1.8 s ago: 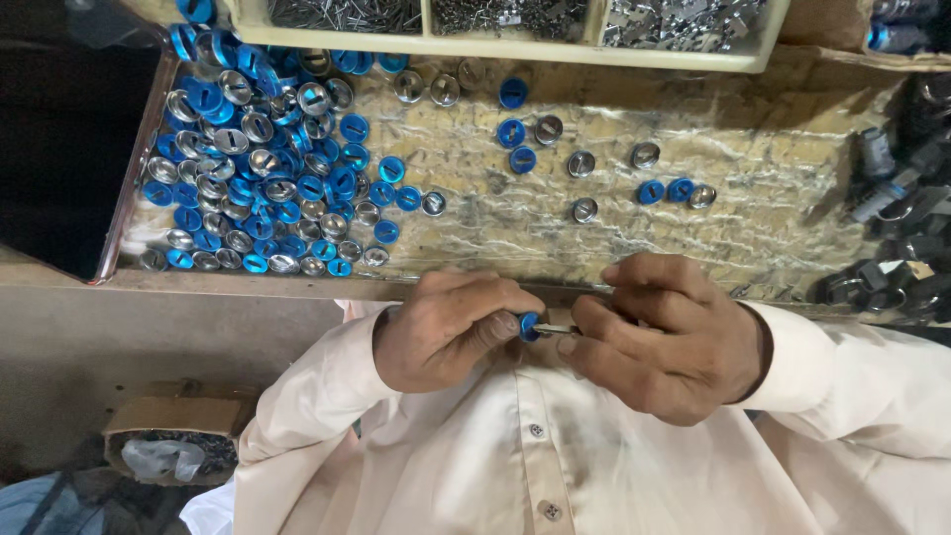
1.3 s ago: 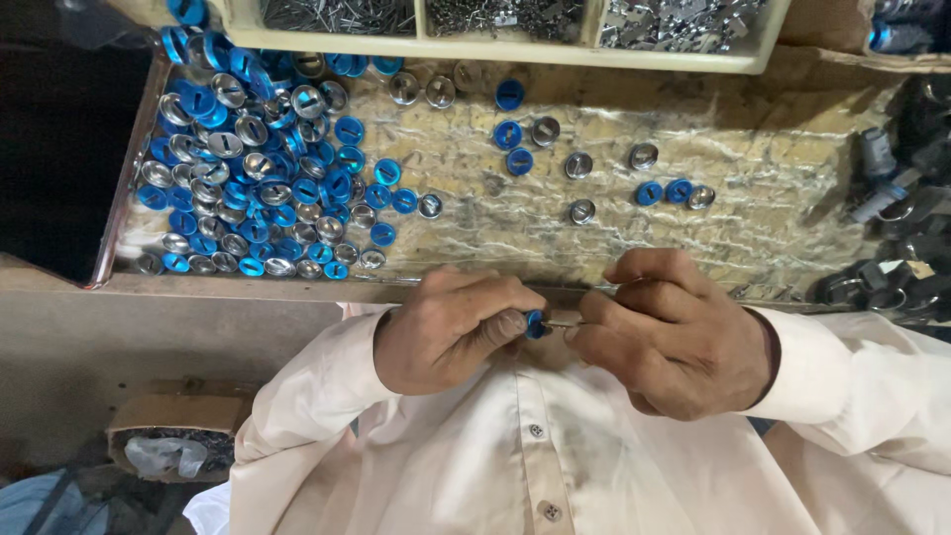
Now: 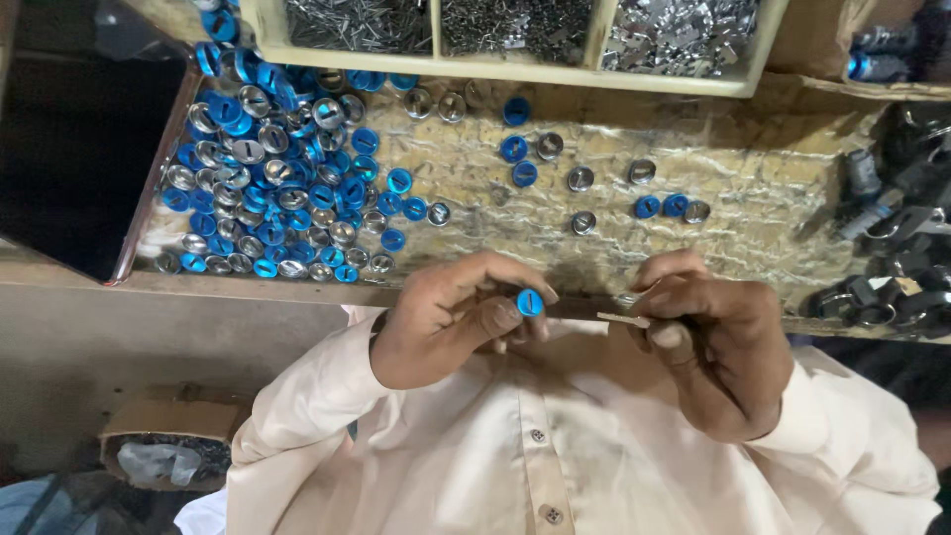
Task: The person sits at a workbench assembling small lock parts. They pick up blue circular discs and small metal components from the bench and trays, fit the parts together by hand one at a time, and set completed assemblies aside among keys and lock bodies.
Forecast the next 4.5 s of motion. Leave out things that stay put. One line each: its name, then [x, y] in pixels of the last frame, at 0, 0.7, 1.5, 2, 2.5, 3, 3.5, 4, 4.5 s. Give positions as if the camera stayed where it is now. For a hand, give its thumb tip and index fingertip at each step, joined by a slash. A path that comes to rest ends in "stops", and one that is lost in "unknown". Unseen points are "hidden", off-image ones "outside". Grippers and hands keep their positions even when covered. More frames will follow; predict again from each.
lock cylinder with blue cap: [529, 303] [517, 285] [532, 312] [529, 307] [527, 305] [528, 308] [529, 300] [528, 304] [533, 312]
pair of black-headed keys: [632, 320] [596, 314] [570, 313] [565, 307] [560, 304] [560, 310] [555, 302] [584, 315] [567, 318]
left hand: [514, 309]/[542, 289] [505, 300]/[525, 265] [522, 318]/[544, 286] [515, 315]/[538, 285] [508, 315]/[532, 279] [514, 314]/[531, 282] [524, 312]/[537, 278] [528, 314]/[535, 282] [530, 326]/[538, 288]
right hand: [643, 320]/[639, 297] [625, 323]/[626, 299] [602, 323]/[589, 321] [605, 326]/[583, 315] [600, 324]/[574, 307] [592, 326]/[570, 315] [575, 322]/[567, 316] [586, 346]/[601, 309] [580, 334]/[584, 298]

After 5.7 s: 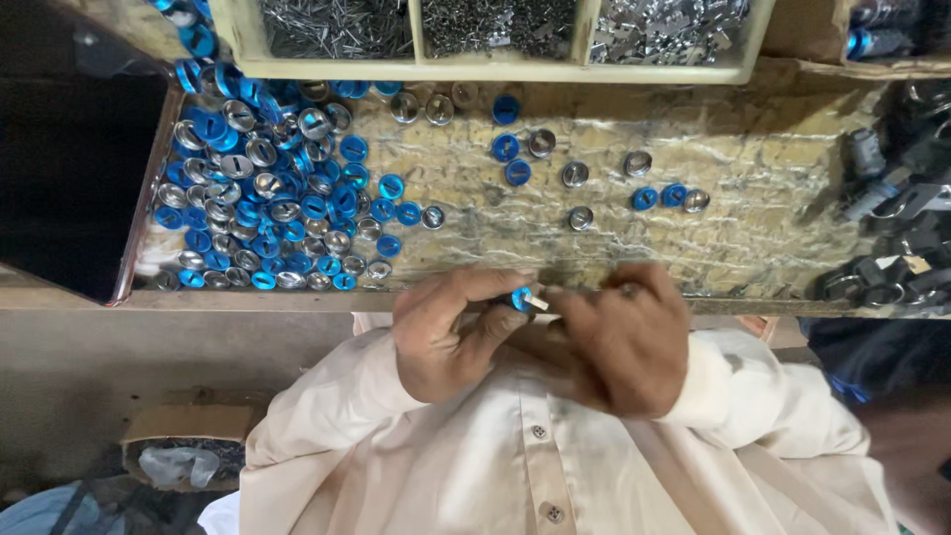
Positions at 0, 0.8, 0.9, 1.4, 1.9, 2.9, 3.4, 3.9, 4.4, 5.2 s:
lock cylinder with blue cap: [520, 299] [518, 302] [485, 289] hidden hidden hidden hidden hidden hidden hidden
pair of black-headed keys: [544, 305] [599, 247] [594, 243] [620, 238] [620, 238] [620, 238] [620, 238] [620, 238] [606, 248] [648, 352]
left hand: [523, 303]/[518, 274] [513, 317]/[513, 278] [485, 302]/[481, 269] outside outside [521, 280]/[522, 252] [529, 289]/[532, 255] [540, 309]/[537, 263] [505, 329]/[548, 323] [514, 320]/[533, 295]
right hand: [578, 321]/[565, 284] [611, 250]/[609, 216] [603, 243]/[604, 212] [596, 224]/[600, 194] [604, 223]/[608, 196] outside unknown

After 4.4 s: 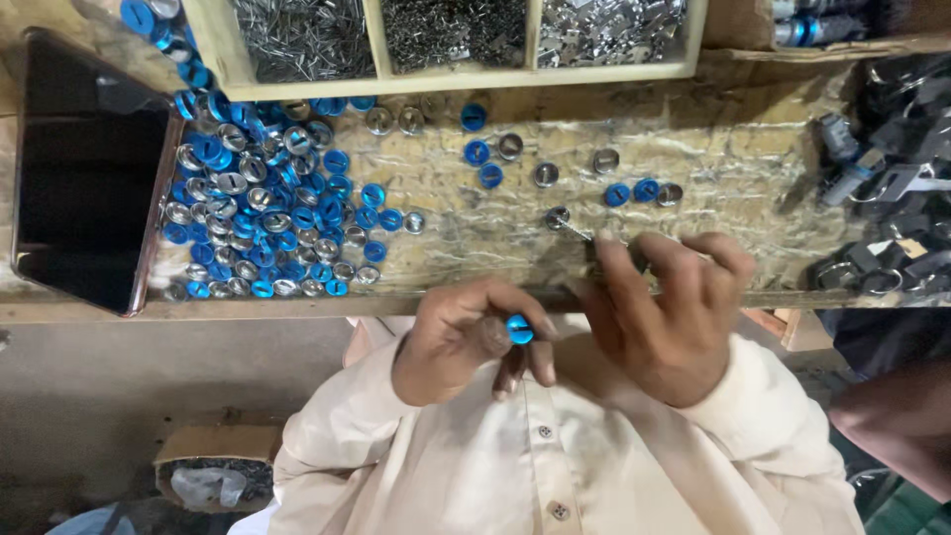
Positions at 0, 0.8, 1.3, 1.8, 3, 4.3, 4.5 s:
pair of black-headed keys: [594, 248] [640, 349] [774, 261] [752, 259] [740, 228] stops
grey lock cylinder: [514, 327] [511, 313] [511, 280] [568, 274] hidden hidden hidden
blue and silver lock cap: [520, 331] hidden hidden [790, 119] [790, 119] hidden hidden
blue lock cap: [489, 175] [489, 175] [489, 175] [489, 175] [466, 189] hidden hidden
left hand: [494, 330]/[540, 325] [505, 322]/[524, 297] [504, 300]/[513, 263] [536, 287]/[556, 258] [606, 311]/[596, 176] [569, 326]/[539, 235] [561, 323]/[534, 258]
right hand: [603, 282]/[624, 236] [637, 333]/[614, 298] [739, 243]/[767, 230] [729, 241]/[763, 223] [757, 187]/[796, 143] outside [801, 29]/[821, 0]

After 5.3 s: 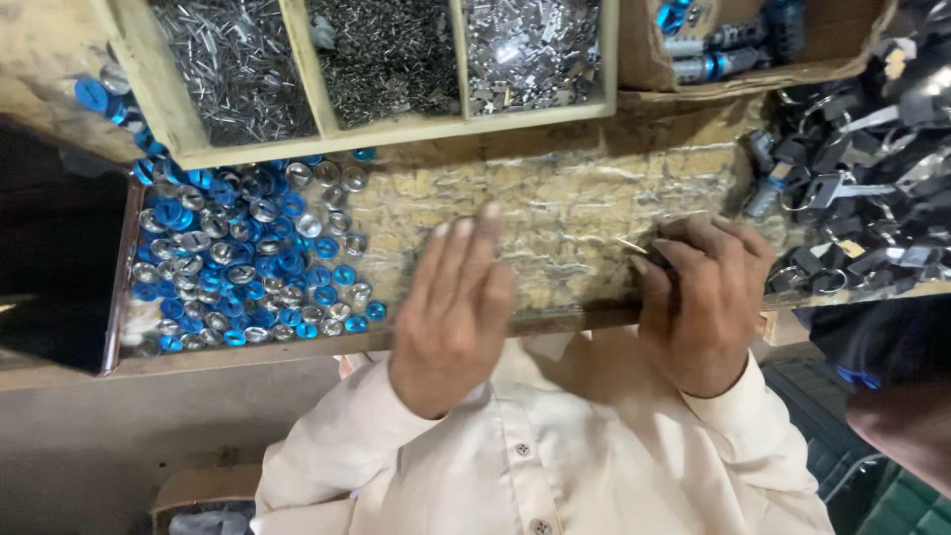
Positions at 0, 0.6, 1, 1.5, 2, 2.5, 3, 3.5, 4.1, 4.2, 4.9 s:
pair of black-headed keys: [654, 256] [588, 371] [548, 360] [511, 341] [510, 319] [532, 301] [625, 206] stops
grey lock cylinder: hidden [499, 337] [499, 347] [496, 325] [484, 309] [489, 306] [467, 339] [474, 307] [459, 312] [459, 312] [537, 375]
blue and silver lock cap: hidden [493, 332] [493, 340] [489, 321] [484, 297] [518, 282] [560, 229] stops
left hand: [501, 276]/[491, 263] [497, 350]/[510, 311] [500, 359]/[512, 324] [501, 333]/[500, 300] [490, 322]/[478, 311] [486, 323]/[472, 310] [459, 337]/[452, 321] [486, 328]/[471, 306] [518, 383]/[526, 378] [515, 380]/[522, 374] [465, 400]/[474, 402]
right hand: [655, 270]/[670, 256] [587, 363]/[577, 334] [575, 346]/[562, 339] [516, 328]/[520, 308] [524, 345]/[522, 321] [550, 314]/[555, 295] [522, 303]/[527, 268] [535, 289]/[539, 275] [553, 383]/[558, 359] [549, 384]/[552, 361] [539, 383]/[518, 354]

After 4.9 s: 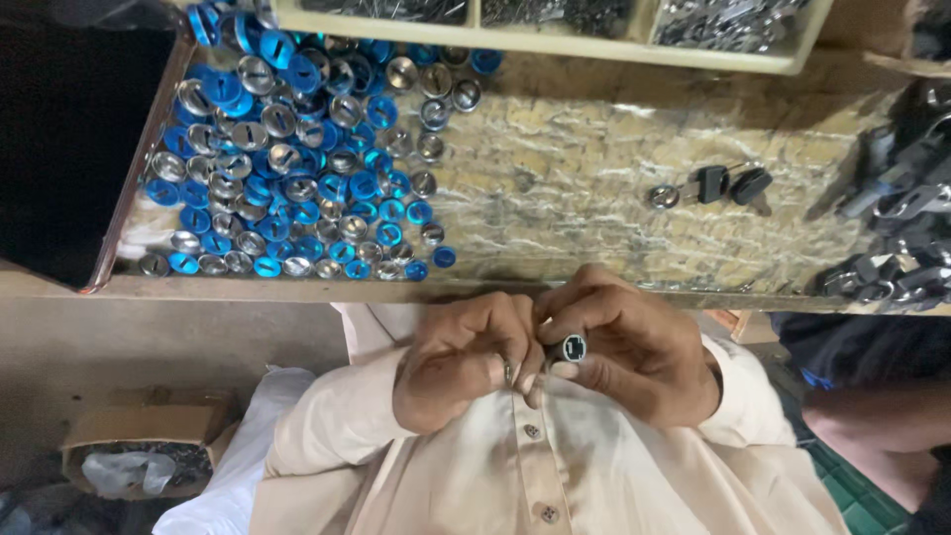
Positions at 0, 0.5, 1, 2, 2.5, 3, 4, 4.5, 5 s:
grey lock cylinder: [572, 348] [561, 356] [554, 377] [541, 373] hidden hidden [536, 334] [527, 353] [472, 287]
blue lock cap: hidden hidden hidden hidden hidden hidden [541, 334] [534, 355] [484, 287]
black-headed keys on a ring: hidden hidden hidden hidden hidden hidden [841, 276] [841, 276] [793, 276]
left hand: [500, 366]/[506, 368] [543, 362]/[538, 356] [529, 382]/[522, 369] [525, 341]/[528, 332] [556, 298]/[561, 291] [532, 288]/[539, 279] [497, 341]/[526, 297] [517, 361]/[529, 337] [489, 284]/[489, 265]
right hand: [567, 356]/[555, 324] [562, 363]/[580, 325] [551, 376]/[570, 351] [768, 143]/[774, 111] unknown

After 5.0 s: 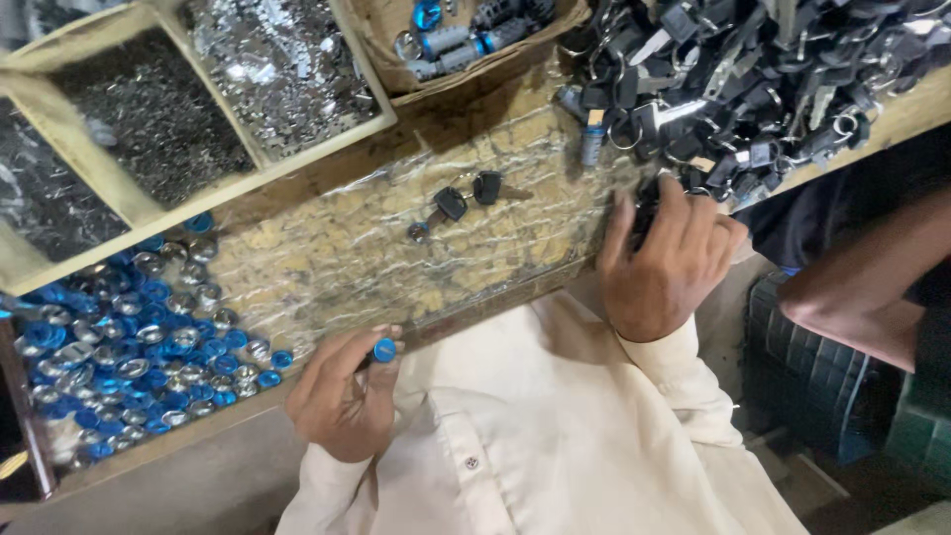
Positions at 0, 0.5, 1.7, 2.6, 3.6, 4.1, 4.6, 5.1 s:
grey lock cylinder: [380, 352] [399, 336] [457, 330] [452, 331] [413, 356] [482, 320] [551, 284] [628, 243]
blue lock cap: [385, 349] [402, 334] [462, 329] [457, 330] [417, 355] [491, 322] [565, 289] [650, 251]
black-headed keys on a ring: [646, 211] [623, 210] [610, 193] [595, 185] [446, 351] [462, 357] [492, 375] [659, 258]
left hand: [391, 344]/[380, 329] [405, 336]/[394, 317] [463, 338]/[455, 315] [457, 333]/[446, 312] [423, 357]/[402, 334] [442, 379]/[440, 338] [469, 383]/[461, 360] [467, 365]/[412, 301]
right hand: [631, 201]/[669, 182] [620, 221]/[630, 202] [626, 171]/[641, 161] [626, 180]/[645, 168] [494, 351]/[483, 338] [505, 359]/[477, 360] [511, 351]/[493, 354] [582, 259]/[581, 230]

